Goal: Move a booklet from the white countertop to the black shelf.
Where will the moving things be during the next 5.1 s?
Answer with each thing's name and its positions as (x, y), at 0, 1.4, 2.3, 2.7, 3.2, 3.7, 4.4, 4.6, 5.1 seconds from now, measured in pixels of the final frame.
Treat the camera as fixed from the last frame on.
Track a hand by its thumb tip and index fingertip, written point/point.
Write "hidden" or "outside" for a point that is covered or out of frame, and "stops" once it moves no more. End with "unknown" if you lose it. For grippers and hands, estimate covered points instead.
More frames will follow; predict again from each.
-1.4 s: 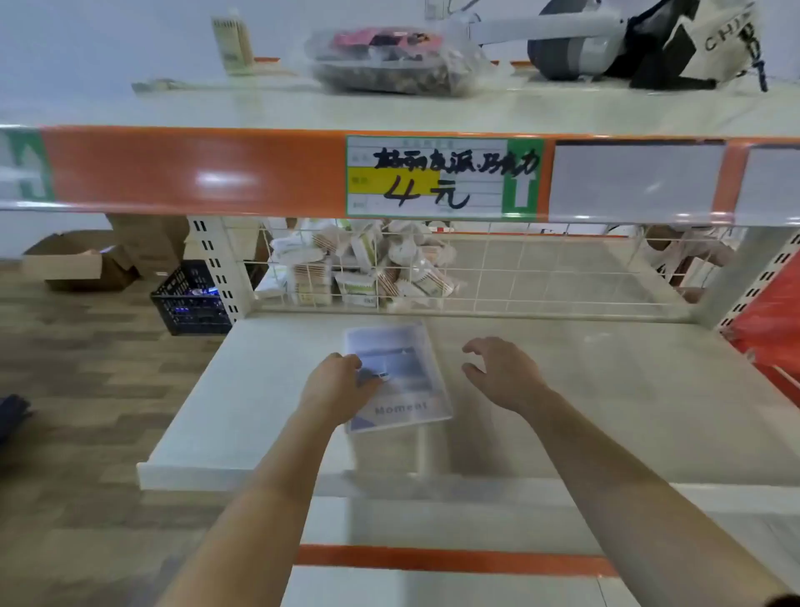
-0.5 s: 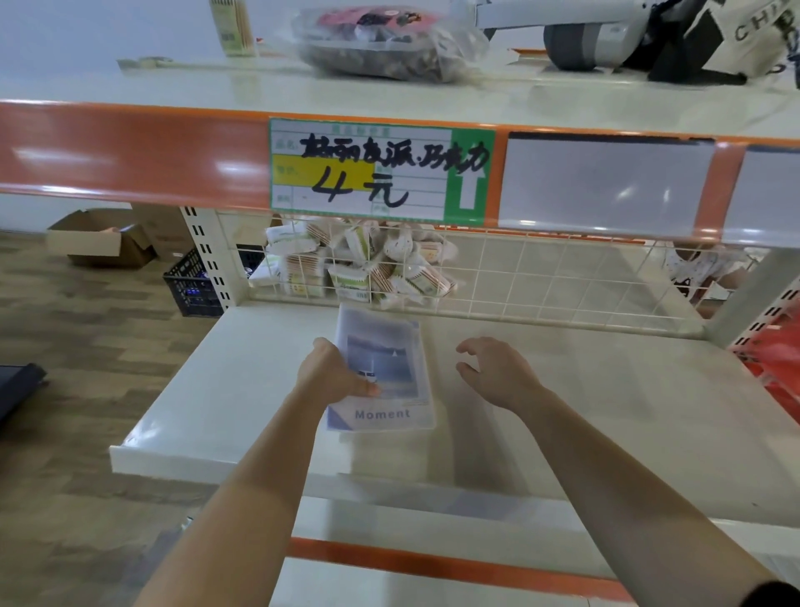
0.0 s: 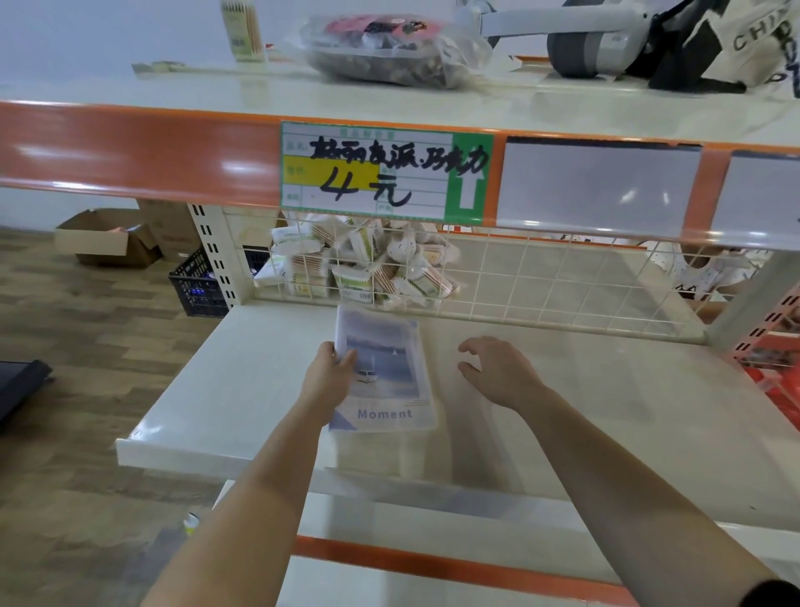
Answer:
blue Moment booklet with sailboat cover: (382, 372) outside hidden hidden hidden hidden hidden outside outside
left hand: (352, 349)/(346, 359) outside unknown
right hand: (461, 361)/(460, 348) (212, 371)/(210, 352) outside outside outside outside outside outside outside

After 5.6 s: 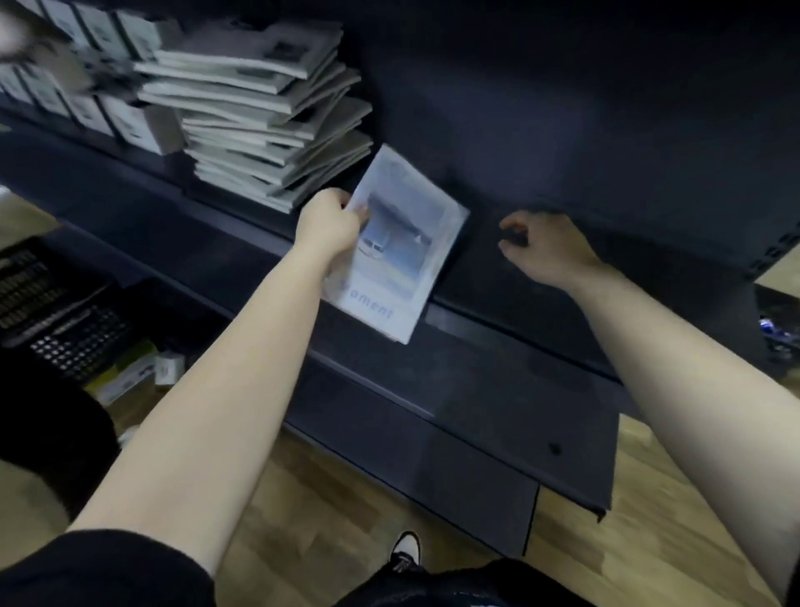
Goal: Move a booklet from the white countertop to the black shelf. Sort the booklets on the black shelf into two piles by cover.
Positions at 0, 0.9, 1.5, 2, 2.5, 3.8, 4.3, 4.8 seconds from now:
blue Moment booklet with sailboat cover: (392, 243) (432, 216) (446, 214) stops
left hand: (363, 207)/(357, 220) (410, 202)/(398, 198) (423, 191)/(412, 190) (426, 186)/(414, 186) (427, 192)/(409, 186) (380, 75)/(387, 65) (214, 3)/outside (186, 22)/(196, 18)
right hand: (501, 240)/(502, 223) (499, 223)/(511, 214) (516, 240)/(527, 228) (520, 233)/(532, 231) (522, 236)/(531, 222) (423, 127)/(430, 113) (290, 34)/(311, 70) (275, 46)/(289, 64)

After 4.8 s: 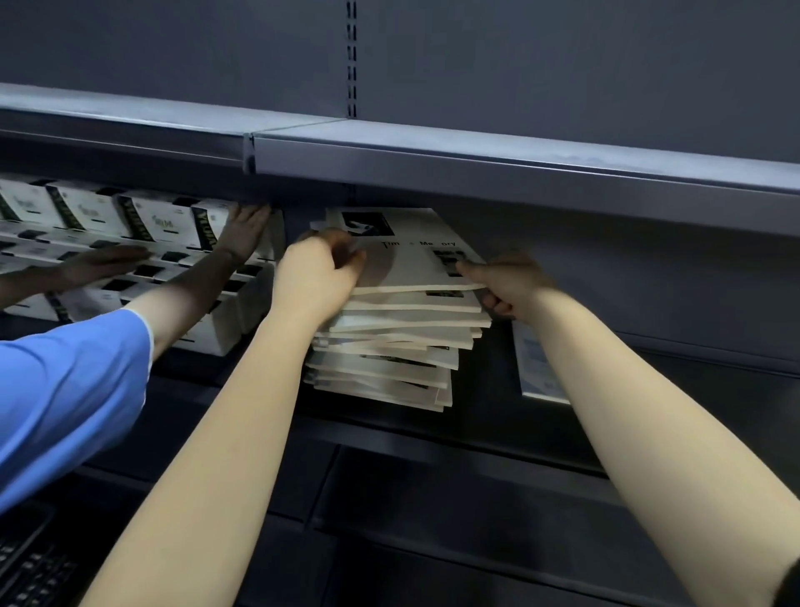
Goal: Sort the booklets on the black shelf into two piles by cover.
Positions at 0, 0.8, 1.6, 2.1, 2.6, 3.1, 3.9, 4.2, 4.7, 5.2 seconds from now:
white Time Memory booklet with two photos: (394, 248) (468, 251) (716, 370) (704, 403) stops
left hand: (362, 251)/(354, 239) (422, 248)/(412, 224) (633, 379)/(621, 355) (624, 414)/(613, 390) (618, 417)/(607, 389) (616, 418)/(601, 391) (616, 418)/(599, 390) (618, 419)/(601, 393) (623, 350)/(604, 324) (531, 269)/(517, 239)
right hand: (457, 263)/(473, 279) (536, 273)/(535, 270) outside (780, 444)/(784, 447) (779, 447)/(791, 441) (751, 470)/(770, 458) (750, 467)/(769, 456) (753, 466)/(767, 454) (709, 362)/(701, 351) (576, 286)/(570, 280)

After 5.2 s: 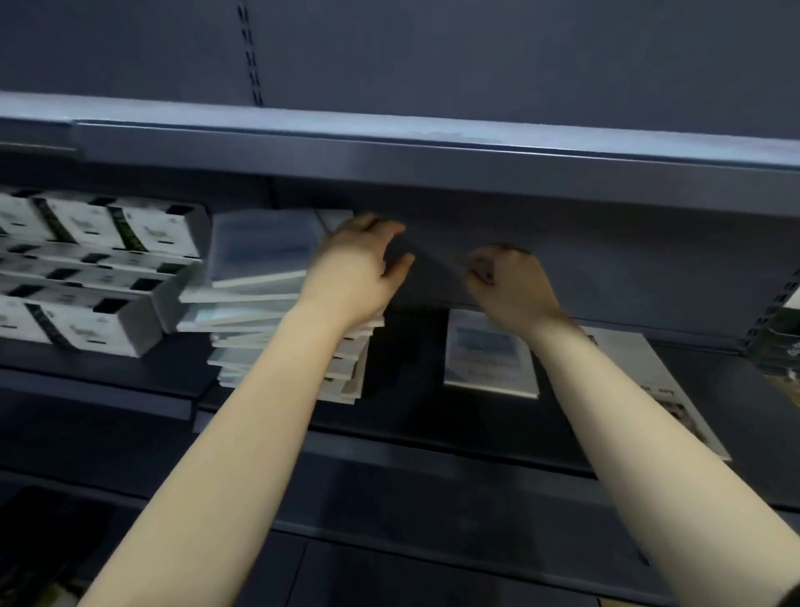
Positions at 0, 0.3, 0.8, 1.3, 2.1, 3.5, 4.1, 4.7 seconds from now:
small blue booklet with landscape cover: (262, 245) (262, 245) (278, 246) (284, 246) (499, 280) (489, 346) stops
left hand: (408, 253)/(399, 223) (296, 244)/(292, 222) (229, 237)/(231, 228) (213, 238)/(218, 232) (442, 274)/(435, 258) (436, 376)/(429, 357) stops
right hand: (466, 269)/(465, 264) (361, 253)/(354, 255) (287, 254)/(338, 278) (306, 252)/(334, 263) (543, 301)/(546, 292) (502, 385)/(505, 369) (503, 388)/(508, 369) (506, 382)/(510, 374)

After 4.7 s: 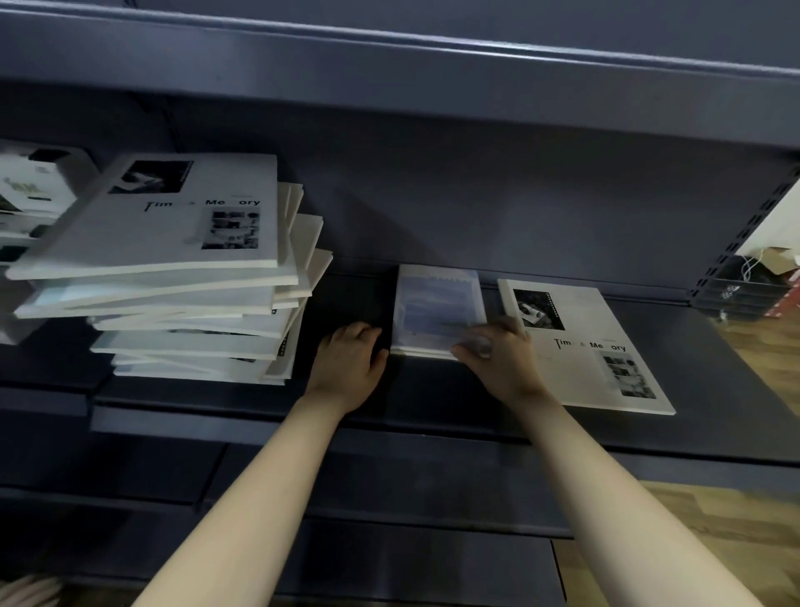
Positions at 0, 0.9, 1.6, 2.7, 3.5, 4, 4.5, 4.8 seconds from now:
second white Time Memory booklet with two photos: (162, 213) (162, 213) (171, 205) (525, 294) (594, 352) (578, 342) stops
left hand: (384, 348)/(379, 327) (227, 219)/(217, 186) (107, 226)/(47, 223) (478, 315)/(456, 295) (491, 365)/(484, 334) (489, 366)/(479, 336) stops
right hand: (458, 349)/(463, 340) (321, 223)/(315, 226) (264, 205)/(264, 227) (579, 331)/(583, 325) (649, 378)/(663, 363) (614, 412)/(623, 368) (616, 406)/(628, 372) (615, 406)/(627, 374)

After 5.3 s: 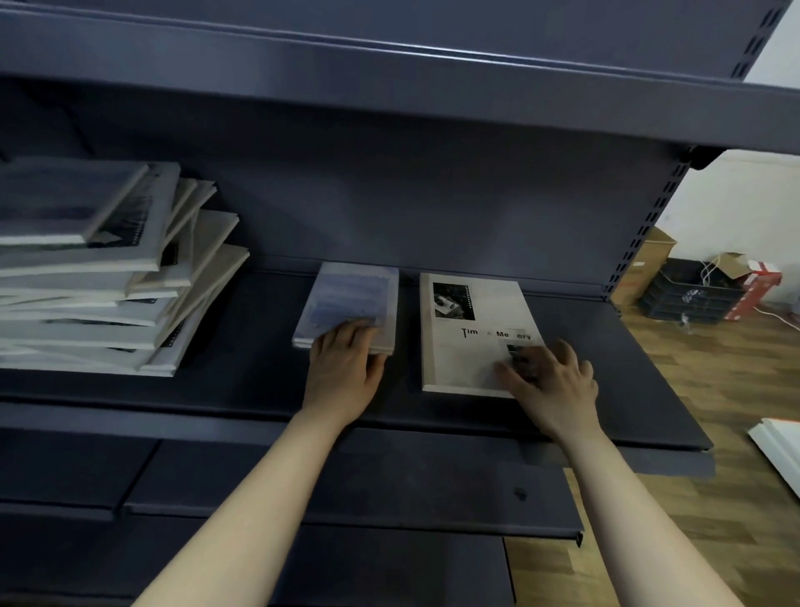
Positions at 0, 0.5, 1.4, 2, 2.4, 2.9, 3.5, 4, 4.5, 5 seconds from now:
small purple booklet with sunset cover: (56, 200) (56, 200) (135, 210) (191, 187) (333, 236) (368, 314) (356, 312) (353, 301) (347, 299) (339, 299)
left hand: (380, 354)/(375, 326) (301, 276)/(300, 246) outside (20, 164)/(21, 158) (240, 238)/(232, 224) (279, 322)/(275, 310) (275, 342)/(275, 321) (276, 341)/(275, 322) (276, 341)/(275, 324) (262, 334)/(271, 315)
right hand: (498, 367)/(519, 354) (394, 299)/(394, 291) (166, 215)/(160, 224) (240, 230)/(236, 247) (338, 275)/(336, 266) (390, 335)/(389, 320) (352, 363)/(363, 333) (352, 345)/(360, 324) (354, 340)/(360, 325) (353, 330)/(360, 324)

